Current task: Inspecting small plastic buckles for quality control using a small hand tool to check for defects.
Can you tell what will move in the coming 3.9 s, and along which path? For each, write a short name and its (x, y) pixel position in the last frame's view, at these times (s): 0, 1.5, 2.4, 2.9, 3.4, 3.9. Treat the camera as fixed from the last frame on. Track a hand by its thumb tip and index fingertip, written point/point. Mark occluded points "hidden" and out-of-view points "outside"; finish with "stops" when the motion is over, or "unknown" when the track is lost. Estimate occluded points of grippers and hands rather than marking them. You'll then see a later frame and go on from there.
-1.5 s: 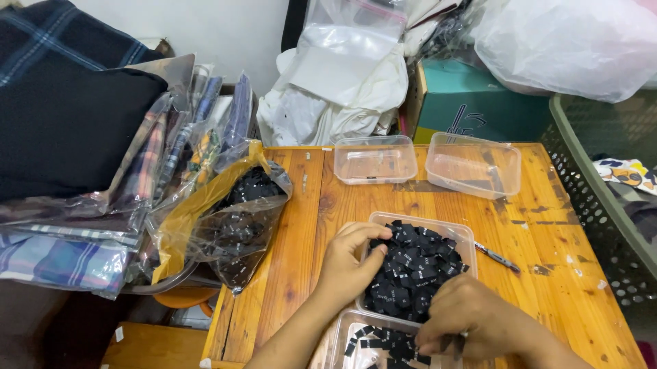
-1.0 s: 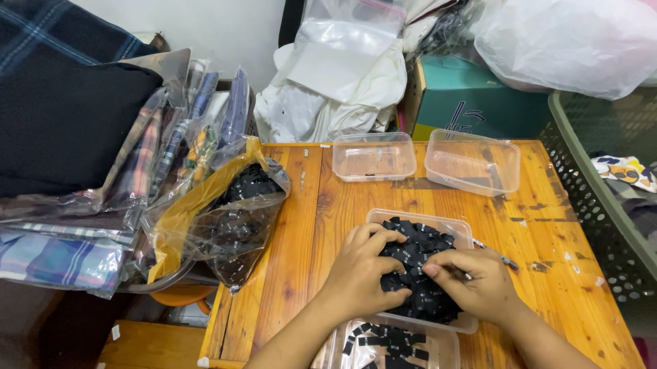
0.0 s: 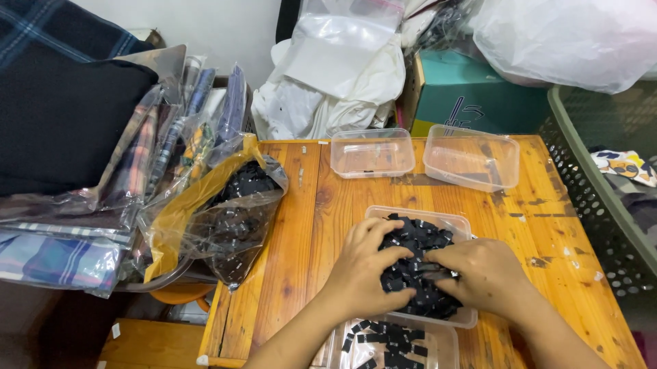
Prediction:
small metal thread snips: (436, 271) (428, 298) (459, 268) (461, 262) (458, 264) hidden
left hand: (414, 291)/(411, 259) (401, 278)/(400, 269) (413, 266)/(412, 264) (413, 266)/(410, 265) (422, 278)/(416, 251) (415, 272)/(417, 247)
right hand: (430, 274)/(428, 262) (435, 298)/(438, 301) (424, 270)/(421, 260) (430, 259)/(426, 259) (431, 258)/(426, 256) (438, 267)/(422, 274)

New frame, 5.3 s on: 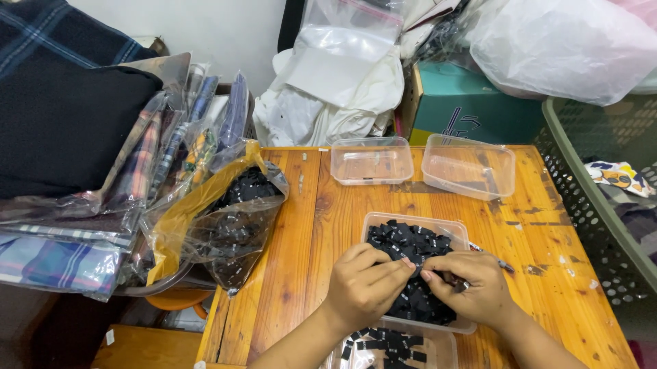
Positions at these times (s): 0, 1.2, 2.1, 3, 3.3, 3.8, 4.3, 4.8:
small metal thread snips: (455, 281) (425, 273) stops
left hand: (412, 266)/(413, 267) (413, 268)/(419, 278) stops
right hand: (423, 273)/(424, 274) (435, 267)/(430, 297) (430, 266)/(436, 296) stops

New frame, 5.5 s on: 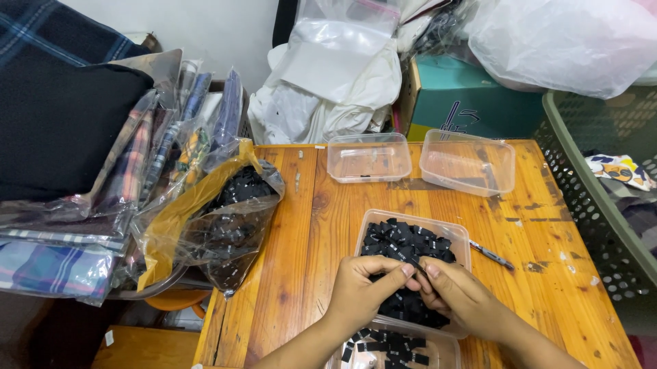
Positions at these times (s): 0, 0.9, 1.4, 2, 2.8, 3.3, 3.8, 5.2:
small metal thread snips: (423, 273) (441, 266) (445, 262) (449, 254) (447, 253) (453, 252) (450, 264) (512, 252)
small black piece with white marking: (413, 264) (416, 272) (417, 272) (422, 264) (422, 263) (429, 263) (419, 269) hidden
left hand: (412, 267)/(419, 280) (417, 274)/(422, 284) (418, 275)/(423, 285) (413, 272)/(417, 277) (408, 268)/(412, 272) (403, 264)/(404, 261) (411, 271)/(413, 266) (391, 268)/(398, 256)
right hand: (427, 268)/(431, 298) (422, 269)/(416, 270) (422, 268)/(416, 271) (429, 259)/(429, 266) (430, 259)/(426, 265) (433, 256)/(429, 262) (427, 270)/(427, 277) (488, 254)/(475, 266)

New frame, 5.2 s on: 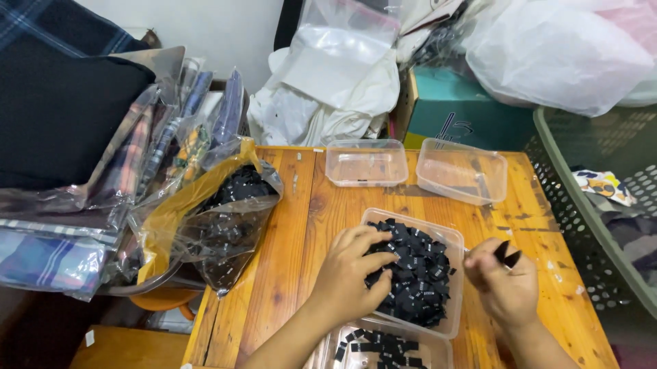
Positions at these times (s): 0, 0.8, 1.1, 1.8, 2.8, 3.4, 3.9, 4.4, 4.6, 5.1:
small metal thread snips: (506, 257) (423, 289) (451, 276) (436, 272) (444, 265) (450, 267) (452, 265) (450, 266) (445, 269) (454, 252)
small black piece with white marking: hidden hidden hidden (406, 273) (405, 267) (417, 280) (418, 281) (413, 267) (416, 272) (425, 261)
left hand: (390, 270)/(397, 259) (396, 274)/(401, 271) (398, 271)/(403, 268) (406, 280)/(405, 280) (395, 266)/(396, 270) (417, 291)/(417, 288) (419, 293)/(419, 291) (404, 270)/(408, 266) (424, 295)/(423, 275) (416, 286)/(412, 272)
right hand: (483, 258)/(471, 270) (428, 295)/(442, 292) (424, 278)/(421, 277) (420, 269)/(410, 277) (417, 267)/(416, 273) (421, 274)/(421, 279) (421, 275)/(419, 276) (419, 274)/(420, 278) (414, 276)/(420, 284) (428, 254)/(427, 264)

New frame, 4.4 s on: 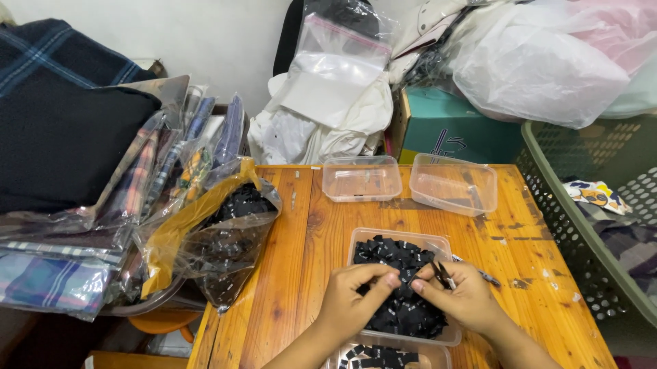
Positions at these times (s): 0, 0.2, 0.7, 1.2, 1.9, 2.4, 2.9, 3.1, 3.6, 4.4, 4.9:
small metal thread snips: (443, 276) (439, 278) (446, 261) (438, 273) (415, 285) (410, 284) (409, 285) (409, 285) (410, 286) (431, 275) (434, 272)
small black piece with white marking: (407, 277) (410, 282) (419, 271) (408, 281) (404, 281) (402, 277) (401, 279) (401, 279) (402, 280) stops
left hand: (396, 279)/(401, 275) (418, 303)/(417, 285) (411, 295)/(407, 282) (409, 288)/(409, 284) (401, 283)/(403, 289) (398, 281)/(402, 284) (400, 285)/(402, 287) (399, 284)/(403, 285) (399, 285)/(403, 288) (403, 285)/(404, 289) (403, 286)/(405, 293)
right hand: (414, 284)/(415, 288) (409, 287)/(415, 294) (421, 264)/(421, 274) (412, 275)/(412, 285) (417, 271)/(418, 306) (417, 272)/(425, 306) (416, 272)/(426, 306) (416, 274)/(426, 306) (416, 273)/(428, 307) (410, 284)/(407, 277) (414, 275)/(414, 282)

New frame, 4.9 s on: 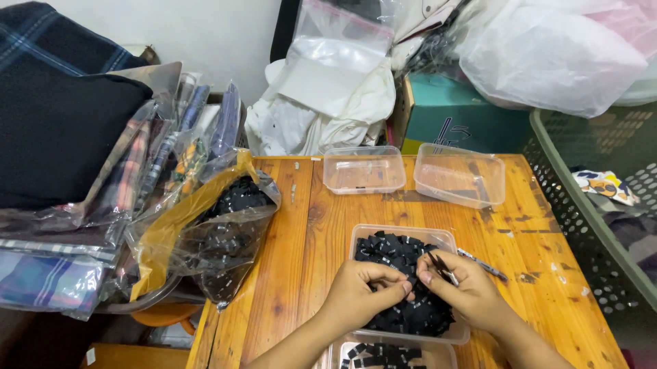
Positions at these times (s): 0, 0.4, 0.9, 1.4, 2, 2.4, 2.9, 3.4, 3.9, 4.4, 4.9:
small metal thread snips: (442, 270) (440, 276) (442, 274) (441, 276) (441, 275) (442, 276) (421, 280) stops
right hand: (422, 272)/(421, 280) (415, 283)/(407, 272) (418, 277)/(417, 281) (415, 283)/(417, 285) (416, 283)/(414, 279) (417, 280)/(417, 284) (427, 270)/(416, 290) (426, 269)/(428, 300) stops

